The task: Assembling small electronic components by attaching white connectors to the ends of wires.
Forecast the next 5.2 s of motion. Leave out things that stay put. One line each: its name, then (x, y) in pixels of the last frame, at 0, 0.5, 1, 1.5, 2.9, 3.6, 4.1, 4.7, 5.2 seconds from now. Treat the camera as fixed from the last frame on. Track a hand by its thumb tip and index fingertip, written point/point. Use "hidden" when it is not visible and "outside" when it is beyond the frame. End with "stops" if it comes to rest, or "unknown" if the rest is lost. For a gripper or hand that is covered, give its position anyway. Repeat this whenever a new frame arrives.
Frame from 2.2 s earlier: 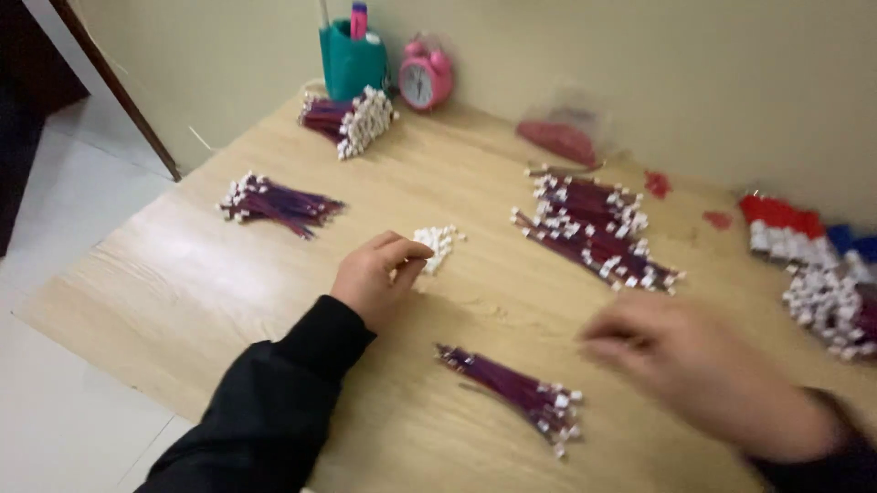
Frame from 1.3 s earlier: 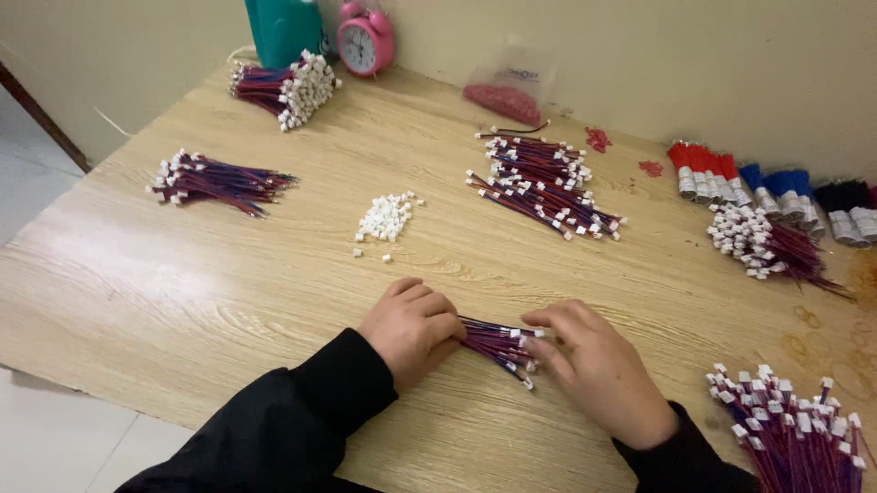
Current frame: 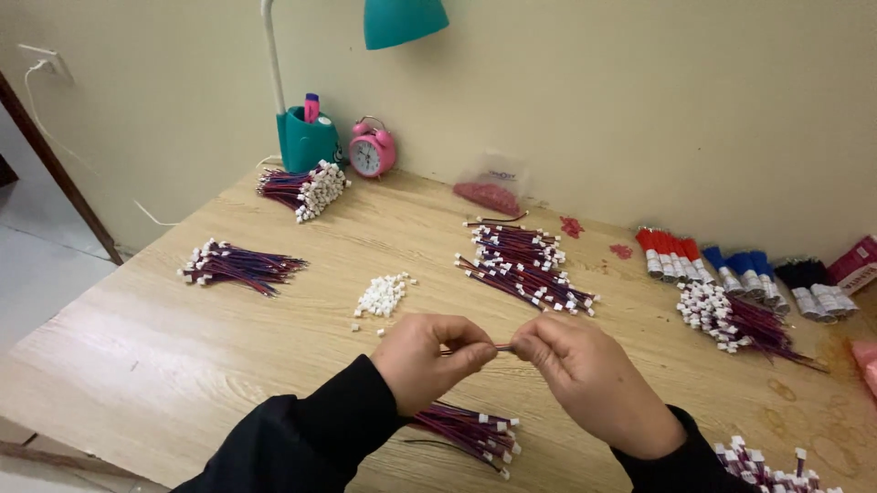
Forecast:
red, blue and black wire lead: (503, 348) (470, 335) (453, 313) (455, 314) (456, 309) (456, 315) (452, 322) stops
left hand: (490, 349)/(489, 354) (450, 336)/(448, 347) (437, 316)/(440, 316) (438, 314)/(443, 316) (438, 306)/(443, 311) (436, 309)/(440, 318) (431, 318)/(436, 322) (430, 321)/(439, 324) (424, 316)/(430, 328)
right hand: (517, 339)/(524, 359) (490, 326)/(494, 297) (465, 313)/(475, 334) (465, 317)/(475, 338) (466, 308)/(469, 326) (468, 307)/(471, 324) (464, 327)/(462, 313) stops

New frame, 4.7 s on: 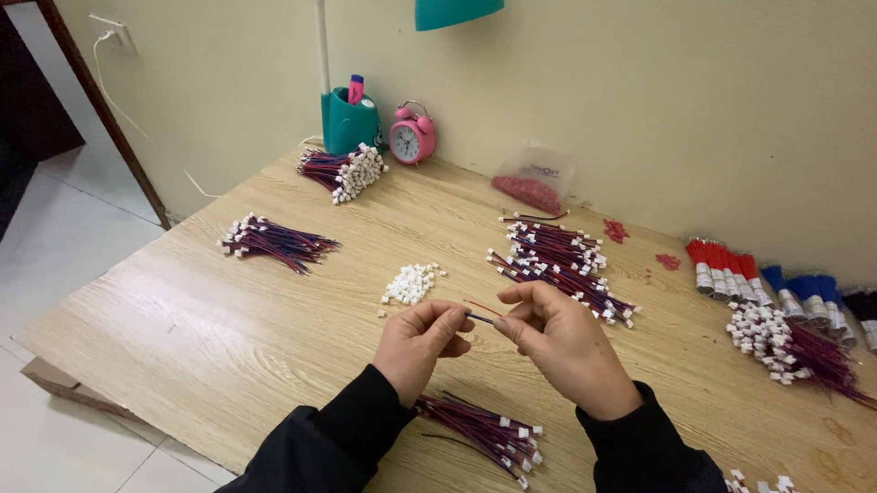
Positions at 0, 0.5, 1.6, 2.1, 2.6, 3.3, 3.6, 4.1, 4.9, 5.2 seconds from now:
red, blue and black wire lead: (482, 316) (481, 320) (482, 302) (467, 317) (478, 323) (495, 313) (494, 311) (473, 331) stops
left hand: (459, 312)/(468, 317) (453, 307)/(458, 319) (428, 298)/(435, 302) (453, 310)/(457, 315) (406, 274)/(410, 265) (438, 275)/(440, 279) (465, 301)/(463, 299) (453, 320)/(466, 319) stops
right hand: (498, 322)/(498, 303) (497, 323)/(498, 307) (532, 300)/(525, 285) (477, 319)/(475, 312) (479, 323)/(478, 336) (497, 314)/(498, 326) (500, 313)/(502, 329) (478, 330)/(482, 348) stops

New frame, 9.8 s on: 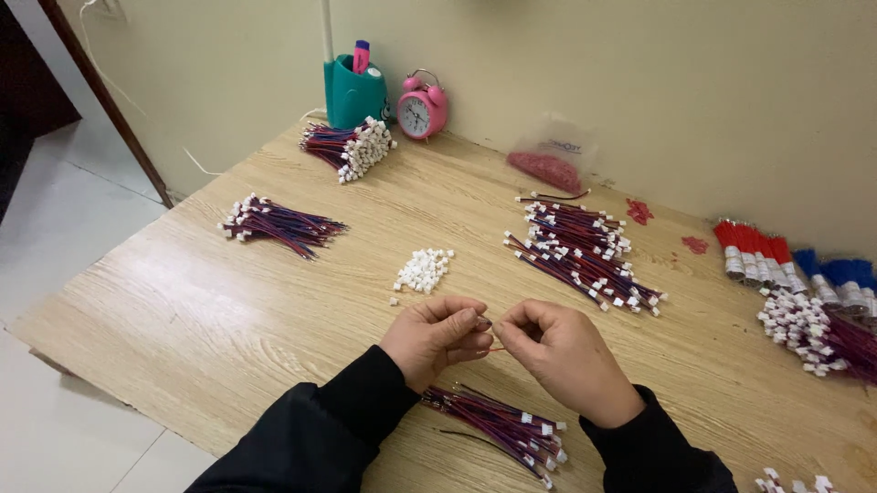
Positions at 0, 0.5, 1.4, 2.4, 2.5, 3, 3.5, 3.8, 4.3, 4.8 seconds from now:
right hand: (502, 329)/(508, 346) (501, 327)/(505, 345) (503, 326)/(507, 343) (506, 332)/(508, 342) (506, 332)/(506, 343) (506, 330)/(506, 344) (504, 333)/(507, 345) (497, 332)/(503, 347) (492, 330)/(487, 335) (490, 326)/(492, 332)

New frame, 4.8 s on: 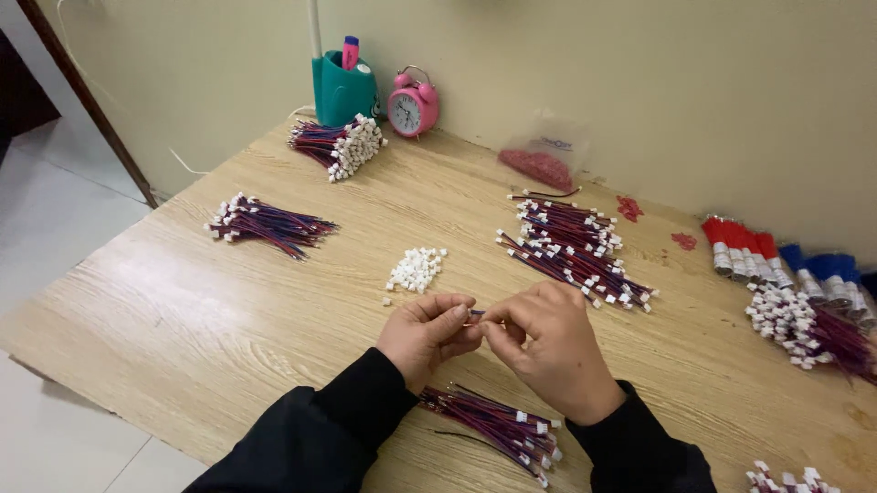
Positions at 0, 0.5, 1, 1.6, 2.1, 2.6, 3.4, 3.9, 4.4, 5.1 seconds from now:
red, blue and black wire lead: (480, 315) (484, 314) (481, 313) (483, 311) (487, 314) (571, 306) (597, 348) stops
small white connector: (469, 312) (472, 314) (471, 312) (474, 313) (475, 317) (543, 285) stops
red, blue and black wire lead: hidden hidden hidden hidden hidden hidden hidden hidden (514, 401) (534, 381)
left hand: (465, 311)/(469, 304) (467, 314)/(471, 306) (466, 315)/(470, 305) (466, 315)/(469, 306) (469, 320)/(470, 311) (488, 372)/(495, 347) (497, 432)/(499, 399) (493, 444)/(500, 399) (501, 445)/(504, 386) (491, 375)/(492, 381)
right hand: (485, 326)/(487, 333) (491, 318)/(496, 327) (490, 317)/(496, 327) (487, 320)/(494, 328) (485, 320)/(492, 329) (552, 299)/(566, 284) (523, 426)/(531, 415) (528, 420)/(534, 412) (534, 409)/(542, 413) (538, 412)/(542, 402)

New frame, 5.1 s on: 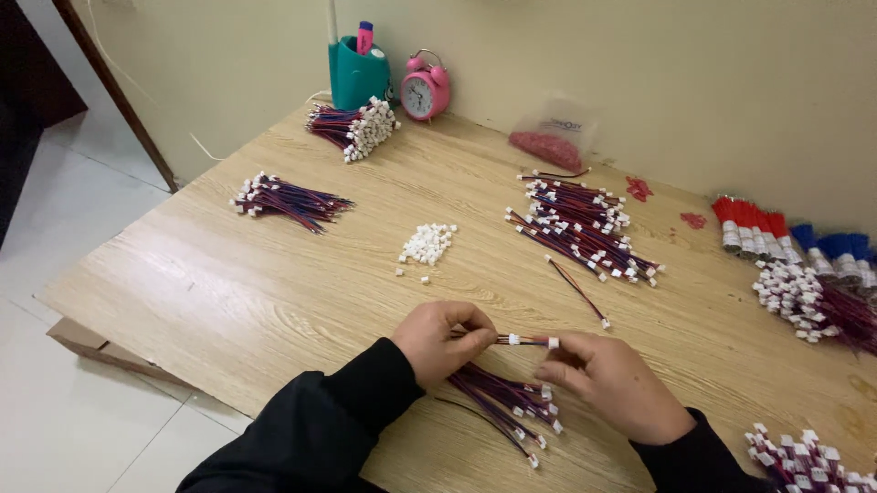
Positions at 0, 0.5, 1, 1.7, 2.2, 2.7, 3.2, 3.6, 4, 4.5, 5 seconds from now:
red, blue and black wire lead: (532, 342) (517, 350) (526, 323) (529, 304) (502, 306) (492, 294) (494, 289) (484, 297) (520, 278) (524, 269) (504, 278)
red, blue and black wire lead: (500, 338) (504, 332) (511, 367) stops
left hand: (491, 337)/(492, 342) (495, 330)/(501, 337) (518, 322)/(516, 340) (493, 307)/(494, 319) (482, 307)/(480, 316) (476, 295)/(478, 292) (478, 289)/(476, 298) (473, 275)/(470, 280) (455, 226)/(450, 220) (461, 220)/(453, 225) (487, 265)/(501, 275)
right hand: (535, 371)/(540, 363) (539, 353)/(538, 367) (534, 327)/(523, 300) (566, 290)/(562, 300) (526, 294)/(530, 279) (503, 295)/(510, 314) (504, 292)/(501, 302) (489, 298)/(490, 308) (523, 282)/(525, 295) (528, 271)/(530, 286) (512, 277)/(514, 291)

